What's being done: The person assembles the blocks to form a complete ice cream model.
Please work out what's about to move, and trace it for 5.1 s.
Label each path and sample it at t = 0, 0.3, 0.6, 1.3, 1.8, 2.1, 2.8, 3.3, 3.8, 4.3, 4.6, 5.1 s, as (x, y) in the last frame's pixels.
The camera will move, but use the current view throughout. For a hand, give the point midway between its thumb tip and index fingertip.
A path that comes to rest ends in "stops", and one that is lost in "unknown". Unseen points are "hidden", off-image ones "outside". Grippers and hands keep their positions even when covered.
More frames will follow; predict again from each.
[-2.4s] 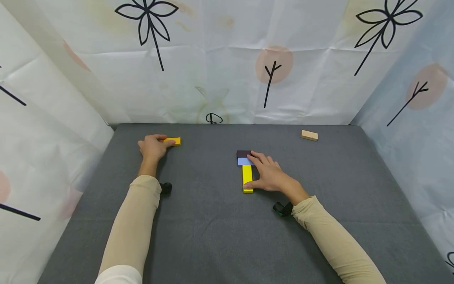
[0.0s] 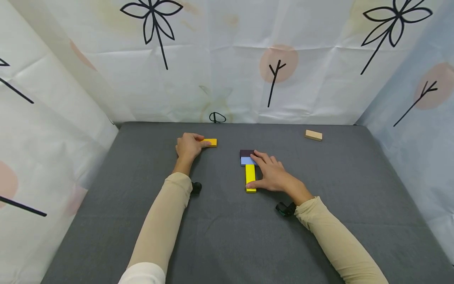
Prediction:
golden-yellow block: (209, 143) (214, 143) (218, 143) (223, 144) (229, 144) (232, 144) (238, 146) (241, 146) (245, 146) (247, 146) stops
left hand: (206, 140) (211, 141) (214, 140) (218, 140) (224, 140) (227, 141) (232, 144) (235, 144) (239, 145) stops

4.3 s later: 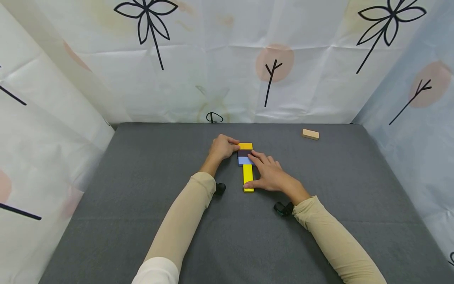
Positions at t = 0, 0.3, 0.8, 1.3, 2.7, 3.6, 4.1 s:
left hand: (239, 144) (240, 144) (240, 144) (240, 144) (243, 143) (254, 169) unknown
right hand: (245, 170) (245, 170) (245, 170) (245, 171) (266, 148) (293, 136) (302, 134)

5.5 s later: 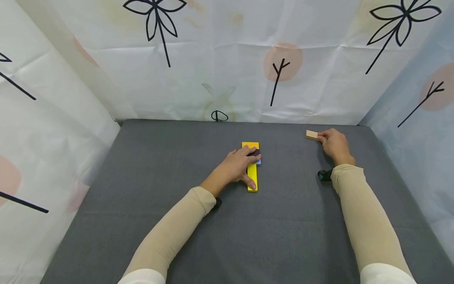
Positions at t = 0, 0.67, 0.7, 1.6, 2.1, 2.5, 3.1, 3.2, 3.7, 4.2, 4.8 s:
plain wooden block: (314, 136) (308, 136) (307, 136) (292, 137) (284, 137) (276, 137) (268, 139) (267, 139) (263, 140) (260, 139) (254, 139)
right hand: (319, 136) (313, 137) (312, 137) (297, 137) (288, 137) (280, 138) (272, 138) (271, 138) (267, 139) (264, 139) (259, 138)

